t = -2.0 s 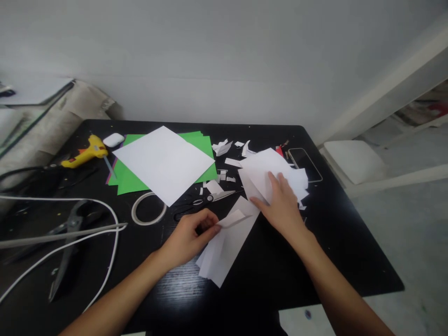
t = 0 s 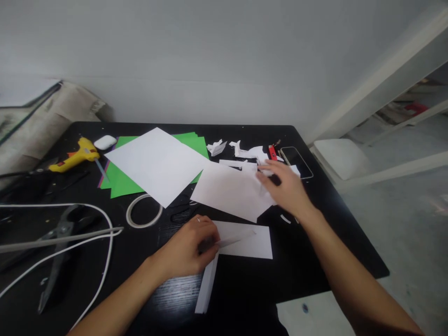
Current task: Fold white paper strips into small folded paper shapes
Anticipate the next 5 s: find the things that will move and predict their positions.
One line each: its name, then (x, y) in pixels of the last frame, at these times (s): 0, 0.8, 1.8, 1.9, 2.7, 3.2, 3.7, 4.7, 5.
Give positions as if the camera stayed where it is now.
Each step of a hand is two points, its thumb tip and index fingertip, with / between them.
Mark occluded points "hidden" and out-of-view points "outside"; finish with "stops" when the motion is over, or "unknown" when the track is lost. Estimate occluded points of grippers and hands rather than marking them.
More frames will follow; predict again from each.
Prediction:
long folded white paper strip: (216, 248) (218, 243) (201, 226) (201, 227) (202, 230) (206, 228) (196, 222) (207, 218) (211, 216)
small folded white paper piece: hidden hidden (286, 196) (286, 198) (226, 205) (226, 205) (235, 201) (236, 194) (214, 218)
left hand: (215, 246)/(218, 249) (215, 241)/(218, 242) (201, 212)/(196, 219) (201, 212)/(196, 220) (203, 213)/(198, 219) (204, 213)/(200, 220) (198, 206)/(190, 201) (201, 212)/(202, 208) (205, 214)/(202, 206)
right hand: (255, 178)/(255, 170) (270, 170)/(270, 165) (276, 199)/(280, 181) (280, 202)/(280, 184) (228, 199)/(223, 204) (222, 207)/(221, 210) (242, 202)/(237, 201) (241, 198)/(241, 193) (214, 218)/(216, 211)

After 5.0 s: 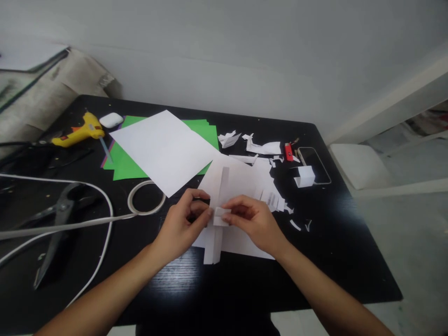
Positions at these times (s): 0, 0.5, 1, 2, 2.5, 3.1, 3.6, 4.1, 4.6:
long folded white paper strip: (217, 213) (221, 210) (220, 209) (219, 209) (220, 210) (228, 203) (223, 211) (224, 201) (226, 205)
small folded white paper piece: (221, 216) (224, 213) (222, 209) (218, 211) (218, 209) (210, 202) stops
left hand: (211, 210)/(208, 200) (214, 209)/(213, 201) (213, 212)/(215, 203) (217, 215)/(218, 207) (214, 210)/(214, 206) (207, 203)/(207, 197) (215, 218)/(220, 209) (217, 220)/(218, 212) (217, 221)/(220, 214)
right hand: (221, 216)/(223, 208) (225, 215)/(231, 203) (224, 216)/(230, 203) (223, 223)/(226, 207) (224, 220)/(226, 203) (228, 211)/(231, 201) (224, 220)/(227, 208) (224, 221)/(229, 211) (224, 226)/(227, 215)

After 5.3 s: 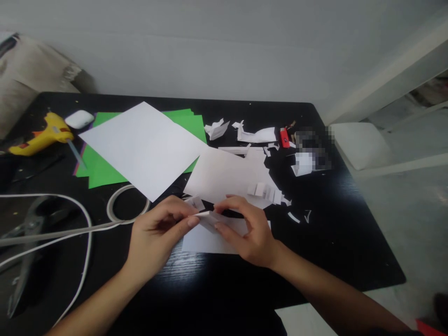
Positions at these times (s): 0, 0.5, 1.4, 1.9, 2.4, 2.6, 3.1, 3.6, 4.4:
long folded white paper strip: (212, 221) (211, 221) (212, 214) (212, 213) (211, 209) (211, 208) (210, 205) (212, 202) (207, 217)
left hand: (197, 216)/(197, 216) (202, 219)/(202, 213) (194, 207)/(195, 206) (194, 207)/(195, 206) (191, 201)/(192, 202) (192, 201)/(191, 203) (192, 204)/(192, 205) (193, 205)/(193, 209) (185, 201)/(187, 207)
right hand: (217, 226)/(215, 211) (220, 218)/(212, 214) (217, 212)/(224, 206) (217, 212)/(225, 207) (222, 206)/(226, 203) (224, 204)/(227, 202) (225, 200)/(229, 200) (229, 196)/(231, 197) (213, 231)/(214, 227)

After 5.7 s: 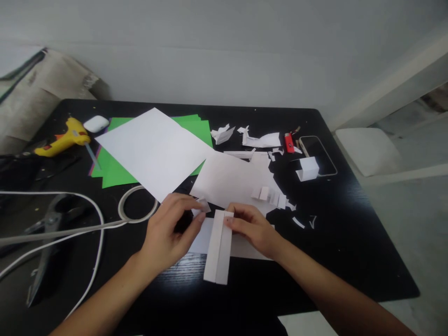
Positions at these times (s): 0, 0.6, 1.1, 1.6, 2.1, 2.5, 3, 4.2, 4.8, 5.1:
long folded white paper strip: (219, 246) (343, 197) (337, 194) (336, 184) (334, 170) (225, 211) (210, 215) (216, 214) stops
small folded white paper piece: (201, 206) (201, 210) (200, 211) (200, 210) (199, 212) (200, 209) (191, 201) (196, 207) stops
black smartphone: (318, 155) (318, 155) (317, 149) (316, 144) (313, 138) stops
left hand: (201, 214)/(204, 208) (203, 213)/(206, 201) (202, 211)/(206, 201) (202, 211)/(206, 201) (200, 218)/(204, 194) (203, 213)/(202, 198) (197, 206)/(193, 191) (203, 213)/(199, 196) stops
right hand: (222, 218)/(231, 228) (336, 179)/(335, 168) (325, 175)/(322, 163) unknown

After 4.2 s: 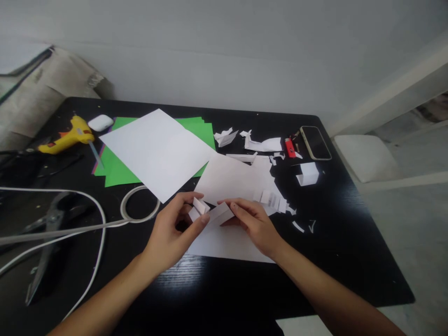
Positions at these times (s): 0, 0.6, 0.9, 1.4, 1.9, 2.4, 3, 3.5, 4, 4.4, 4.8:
long folded white paper strip: (218, 216) (218, 214) (218, 215) (215, 214) (212, 224) (222, 232) (229, 217) (208, 269) (207, 268) (213, 275) (208, 279)
small folded white paper piece: (199, 208) (200, 208) (200, 208) (200, 209) (199, 206) (194, 203) (199, 205) (207, 220) (219, 223) (220, 227) (223, 231)
left hand: (205, 214)/(202, 198) (206, 213)/(204, 198) (206, 213)/(205, 198) (207, 214)/(206, 199) (200, 203)/(205, 193) (193, 199)/(195, 194) (203, 208)/(187, 201) (205, 211)/(205, 219) (214, 226)/(216, 226) (218, 232)/(217, 229) (216, 228)/(216, 233)
right hand: (230, 203)/(218, 203) (223, 223)/(217, 197) (224, 223)/(218, 198) (222, 220)/(218, 198) (222, 233)/(216, 201) (227, 216)/(219, 203) (226, 212)/(221, 209) (220, 229)/(220, 228) (219, 230)/(231, 229) (220, 230)/(223, 219) (219, 232)/(226, 229)

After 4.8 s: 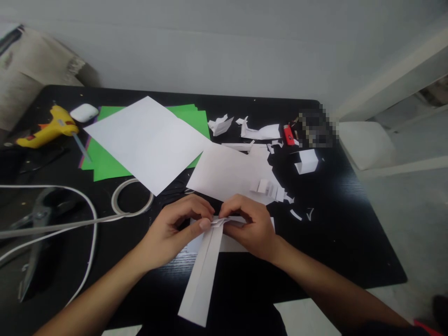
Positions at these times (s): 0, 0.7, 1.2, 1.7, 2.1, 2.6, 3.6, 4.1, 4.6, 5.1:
long folded white paper strip: (202, 271) (203, 265) (224, 254) (231, 252) (233, 248) (230, 239) (232, 244) (229, 234) stops
small folded white paper piece: (218, 222) (217, 225) (216, 222) (217, 219) (216, 218) (214, 213) (213, 232) (211, 223) stops
left hand: (209, 220)/(211, 225) (214, 226)/(213, 220) (213, 222)/(211, 220) (212, 221)/(215, 218) (213, 220)/(214, 217) (212, 215)/(209, 215) (221, 252)/(219, 226) (214, 238)/(215, 218) stops
right hand: (214, 224)/(221, 220) (217, 222)/(222, 222) (221, 223)/(219, 219) (219, 221)/(223, 213) (221, 219)/(222, 216) (218, 215)/(220, 211) (213, 237)/(216, 213) (215, 227)/(217, 213) (218, 232)/(218, 211) (217, 233)/(217, 211)

